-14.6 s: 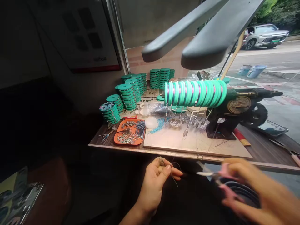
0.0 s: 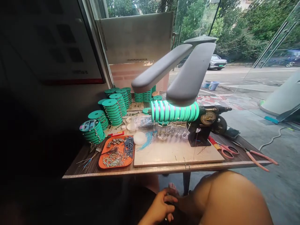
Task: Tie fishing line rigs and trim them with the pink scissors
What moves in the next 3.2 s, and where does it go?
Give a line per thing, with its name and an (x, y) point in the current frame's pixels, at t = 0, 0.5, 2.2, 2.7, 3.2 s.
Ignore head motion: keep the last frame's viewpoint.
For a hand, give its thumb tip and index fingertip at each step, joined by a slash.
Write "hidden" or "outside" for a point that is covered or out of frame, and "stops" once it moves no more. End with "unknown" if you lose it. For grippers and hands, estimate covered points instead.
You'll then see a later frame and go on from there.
left hand: (178, 209)/(175, 192) (162, 191)/(159, 180) unknown

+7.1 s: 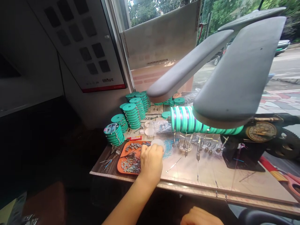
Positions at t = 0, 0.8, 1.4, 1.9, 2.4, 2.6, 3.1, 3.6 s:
fishing line with thin blue sleeve: hidden (179, 196) (187, 219) (186, 219) (186, 209) (183, 205) (176, 205) (182, 213)
left hand: (160, 151)/(163, 155) (178, 196)/(171, 181) outside/(179, 201) (185, 222)/(181, 199) (190, 215)/(184, 214) (184, 208)/(180, 205) (175, 202)/(172, 201) (183, 220)/(177, 201)

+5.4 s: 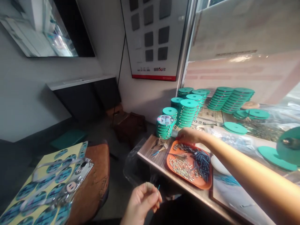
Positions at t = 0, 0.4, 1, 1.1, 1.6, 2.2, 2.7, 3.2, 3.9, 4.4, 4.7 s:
red lighter: hidden (158, 184) (151, 208) (150, 212) (151, 210) (184, 155) hidden hidden (196, 139) stops
fishing line with thin blue sleeve: (158, 187) (150, 205) (144, 215) (144, 215) (145, 214) (147, 211) hidden hidden hidden hidden outside
left hand: (161, 193)/(159, 199) (154, 209)/(152, 212) (144, 221)/outside (144, 220)/(142, 224) (146, 220)/(143, 223) (147, 217)/(142, 221) outside/(186, 216) outside outside outside outside
right hand: (173, 131)/(173, 130) (159, 177)/(159, 187) unknown

